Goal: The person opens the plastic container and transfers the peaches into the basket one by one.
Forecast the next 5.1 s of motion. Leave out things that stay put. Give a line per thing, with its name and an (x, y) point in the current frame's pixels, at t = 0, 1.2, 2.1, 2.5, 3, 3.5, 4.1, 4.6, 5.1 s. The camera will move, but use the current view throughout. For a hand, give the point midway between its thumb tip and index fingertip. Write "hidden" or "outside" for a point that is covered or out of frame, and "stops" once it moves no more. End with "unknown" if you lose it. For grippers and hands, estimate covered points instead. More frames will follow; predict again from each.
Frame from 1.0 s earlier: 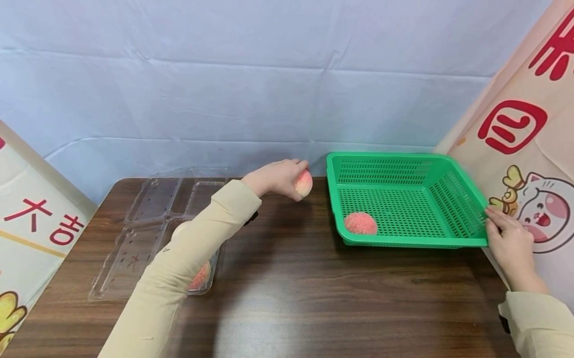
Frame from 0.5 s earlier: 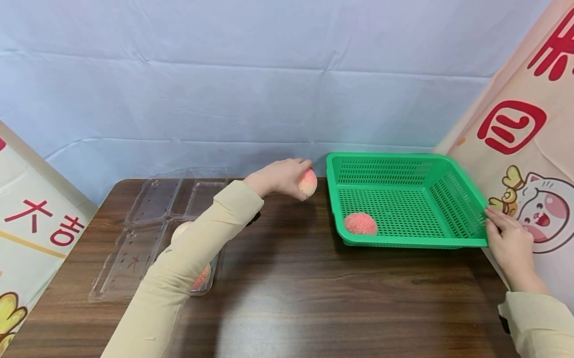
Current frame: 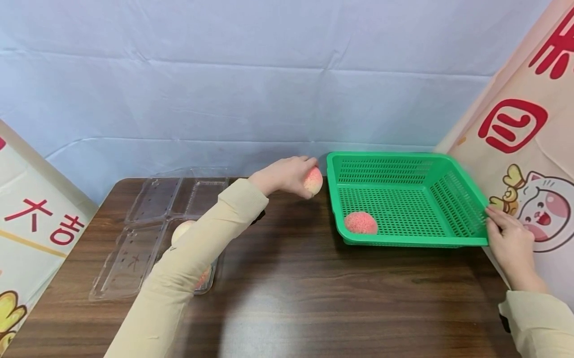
pink and yellow peach: (310, 180) (325, 177) (337, 175) (341, 175) (346, 174) (352, 174) (360, 178) (364, 184) (364, 190)
left hand: (321, 182) (336, 178) (348, 176) (353, 175) (358, 174) (364, 176) (372, 181) (375, 184) (376, 189)

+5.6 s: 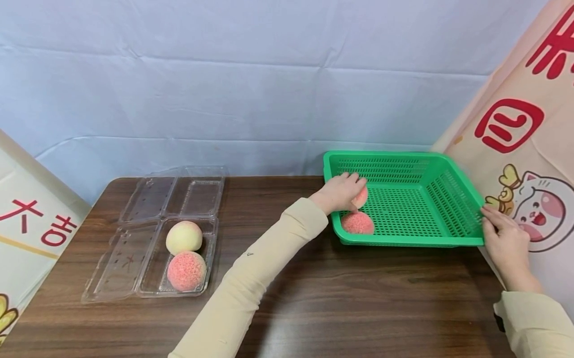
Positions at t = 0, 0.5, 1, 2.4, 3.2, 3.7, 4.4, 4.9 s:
left hand: (370, 197) (370, 197) (362, 206) (362, 203) (352, 200) (349, 198) (337, 196) (325, 196)

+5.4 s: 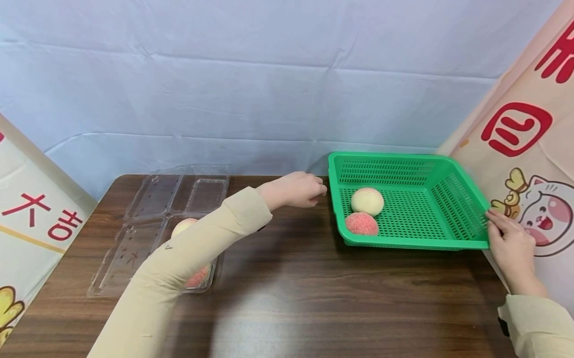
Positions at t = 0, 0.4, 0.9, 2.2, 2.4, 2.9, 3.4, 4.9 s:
left hand: (324, 199) (320, 199) (314, 198) (300, 208) (296, 209) (290, 210) (284, 212) (264, 214)

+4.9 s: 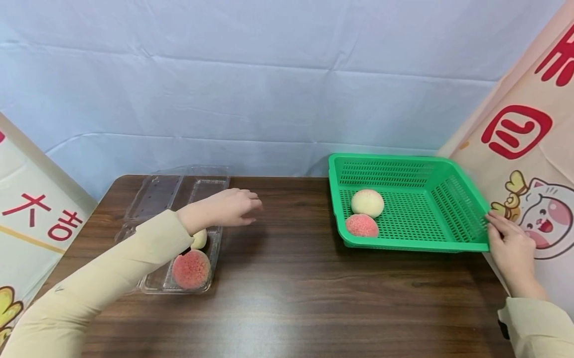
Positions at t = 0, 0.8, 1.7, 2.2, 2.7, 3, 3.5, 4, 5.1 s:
left hand: (265, 215) (253, 216) (239, 221) (232, 224) (224, 226) (219, 228) (210, 232) (205, 236) (201, 244)

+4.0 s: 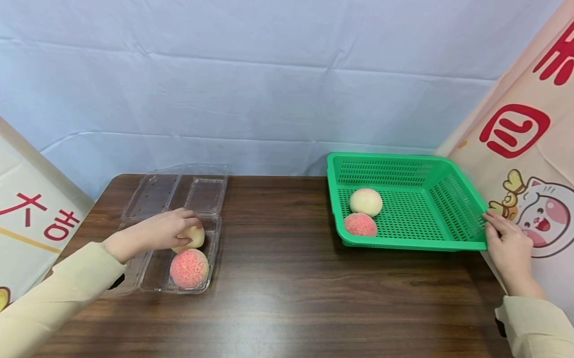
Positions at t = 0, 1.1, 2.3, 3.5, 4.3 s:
left hand: (203, 235) (199, 243) (196, 248) (197, 241) (200, 238)

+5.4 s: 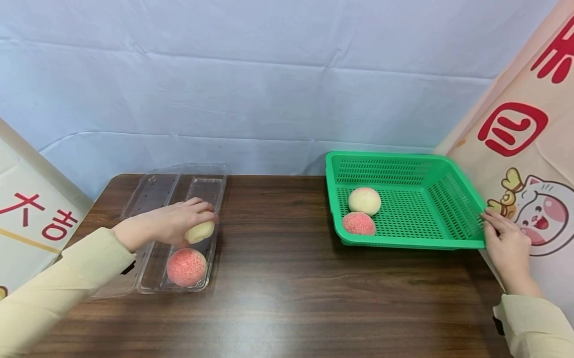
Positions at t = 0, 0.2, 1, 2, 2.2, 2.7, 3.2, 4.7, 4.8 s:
pale yellow peach: (199, 228) (202, 227) (213, 225) (226, 222) (230, 222) (235, 221) (241, 218) (261, 213) (262, 213)
left hand: (210, 235) (213, 232) (223, 229) (236, 226) (239, 227) (245, 225) (251, 223) (272, 217) (273, 217)

